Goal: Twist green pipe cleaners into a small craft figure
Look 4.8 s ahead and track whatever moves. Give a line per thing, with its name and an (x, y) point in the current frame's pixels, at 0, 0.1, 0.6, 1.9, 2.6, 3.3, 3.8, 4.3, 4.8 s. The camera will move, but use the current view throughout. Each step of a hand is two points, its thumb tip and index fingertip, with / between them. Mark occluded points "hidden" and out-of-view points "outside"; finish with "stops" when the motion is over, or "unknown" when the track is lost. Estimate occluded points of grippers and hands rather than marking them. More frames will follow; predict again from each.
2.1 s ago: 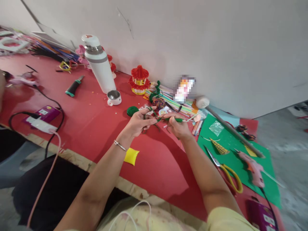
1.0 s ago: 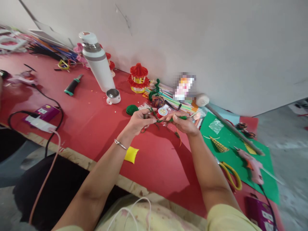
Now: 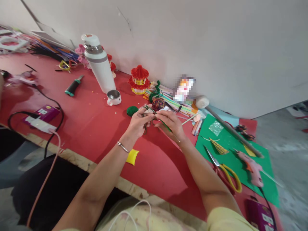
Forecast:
green-handled crochet hook: (167, 128) (164, 126) (149, 111) (153, 118) (157, 113) (164, 110) (169, 110) (167, 108) (158, 115)
small green yarn craft piece: (152, 115) (152, 114) (147, 113) (139, 109) (141, 108) (143, 110) (146, 111) (145, 111) (141, 109)
left hand: (157, 116)/(152, 106) (156, 115)/(151, 105) (152, 113)/(146, 105) (142, 105)/(134, 93) (145, 105)/(131, 91) (147, 109)/(139, 95) (148, 112)/(143, 98) (147, 112)/(143, 100) (143, 108)/(141, 101)
right hand: (158, 125)/(155, 115) (159, 124)/(156, 110) (176, 100)/(182, 92) (144, 116)/(141, 109) (147, 111)/(143, 108) (153, 111)/(150, 110) (157, 110)/(154, 111) (159, 109)/(155, 110) (147, 115)/(143, 110)

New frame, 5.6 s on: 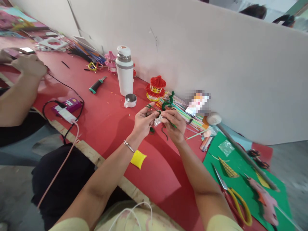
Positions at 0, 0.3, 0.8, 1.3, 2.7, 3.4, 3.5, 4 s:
green-handled crochet hook: (170, 123) (169, 120) (178, 123) (179, 123) (191, 118) (196, 116) (197, 116) (201, 122)
small green yarn craft piece: (157, 115) (157, 116) (159, 118) (156, 119) (169, 113) (176, 111) (176, 115) (174, 125)
left hand: (160, 113)/(156, 103) (163, 113)/(158, 106) (161, 118)/(160, 109) (158, 118)/(159, 110) (172, 110)/(171, 103) (179, 114)/(177, 108) (178, 117)/(177, 109) (176, 125)/(176, 120)
right hand: (162, 119)/(160, 115) (161, 120)/(159, 115) (169, 126)/(166, 118) (171, 128)/(168, 120) (184, 117)/(178, 112) (192, 115)/(183, 110) (196, 114)/(183, 112) (200, 121)/(188, 121)

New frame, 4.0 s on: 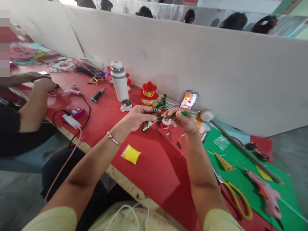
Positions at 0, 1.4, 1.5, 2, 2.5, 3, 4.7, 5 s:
green-handled crochet hook: (178, 114) (176, 116) (178, 115) (176, 114) (172, 117) (161, 127) (170, 118) (174, 115)
small green yarn craft piece: (157, 119) (151, 117) (152, 118) (153, 116) (151, 115) (149, 113) (146, 120) (150, 118)
left hand: (158, 119)/(160, 115) (151, 118)/(151, 114) (152, 118)/(153, 114) (153, 116)/(153, 111) (152, 116)/(151, 111) (152, 111)/(149, 108) (139, 101)/(143, 97) (140, 103)/(144, 108)
right hand: (176, 113)/(169, 114) (169, 113)/(164, 117) (171, 111)/(165, 116) (172, 109)/(165, 114) (162, 115)/(158, 117) (151, 121)/(149, 116) (166, 117)/(158, 117) (174, 113)/(164, 113)

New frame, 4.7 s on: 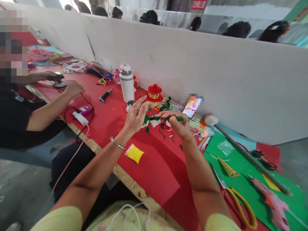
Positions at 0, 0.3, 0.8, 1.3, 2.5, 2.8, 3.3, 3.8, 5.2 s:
green-handled crochet hook: (174, 119) (178, 116) (175, 119) (174, 118) (165, 120) (163, 123) (171, 117) (172, 118) (168, 121)
small green yarn craft piece: (151, 119) (155, 118) (154, 122) (155, 115) (152, 115) (152, 114) (153, 115) (153, 116) (155, 113)
left hand: (146, 102)/(149, 98) (146, 103)/(149, 108) (144, 99)/(146, 94) (156, 113)/(137, 91) (155, 113)/(133, 96) (154, 111)/(145, 101) (153, 114)/(146, 102) (153, 116)/(148, 103) (156, 114)/(150, 100)
right hand: (171, 118)/(163, 117) (179, 114)/(169, 114) (171, 118)/(162, 120) (167, 116)/(160, 114) (155, 119)/(153, 115) (153, 122)/(152, 116) (165, 118)/(160, 113) (168, 121)/(162, 115) (158, 119)/(157, 112)

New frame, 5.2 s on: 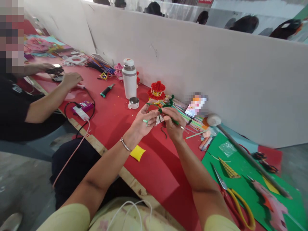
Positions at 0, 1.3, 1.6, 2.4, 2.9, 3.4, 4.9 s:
green-handled crochet hook: (173, 121) (172, 119) (171, 118) (179, 117) (182, 117) (178, 121) (171, 117)
small green yarn craft piece: (159, 112) (158, 114) (158, 114) (163, 122) (162, 122) (159, 119) (157, 112)
left hand: (161, 113)/(155, 98) (162, 116)/(152, 96) (162, 116)/(147, 95) (161, 124)/(160, 104) (160, 123)/(160, 105) (158, 120)/(156, 103) (158, 113)/(156, 99)
right hand: (163, 118)/(162, 111) (161, 119)/(159, 113) (160, 117)/(159, 113) (177, 113)/(172, 116) (176, 115)/(172, 118) (168, 117)/(164, 119) (166, 114)/(161, 113)

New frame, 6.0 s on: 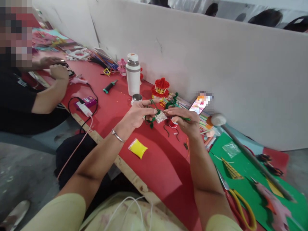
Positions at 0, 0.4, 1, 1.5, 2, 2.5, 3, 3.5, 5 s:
green-handled crochet hook: (182, 118) (180, 115) (179, 117) (181, 119) (184, 117) (174, 112) (176, 114) (176, 114) (185, 114)
small green yarn craft piece: (156, 114) (164, 113) (158, 115) (155, 118) (155, 117) (164, 112) (163, 111) (163, 111) (167, 116)
left hand: (158, 112)/(160, 102) (165, 113)/(165, 100) (159, 115)/(163, 106) (156, 117)/(162, 110) (156, 119)/(163, 112) (163, 114)/(165, 106) (168, 112)/(163, 103) (167, 112)/(164, 104) (167, 116)/(165, 117)
right hand: (171, 121)/(168, 114) (179, 114)/(169, 111) (171, 120)/(167, 113) (171, 122)/(167, 117) (176, 114)/(169, 115) (179, 107)/(168, 108) (167, 111)/(167, 108) (167, 110)/(168, 108) (176, 112)/(173, 113)

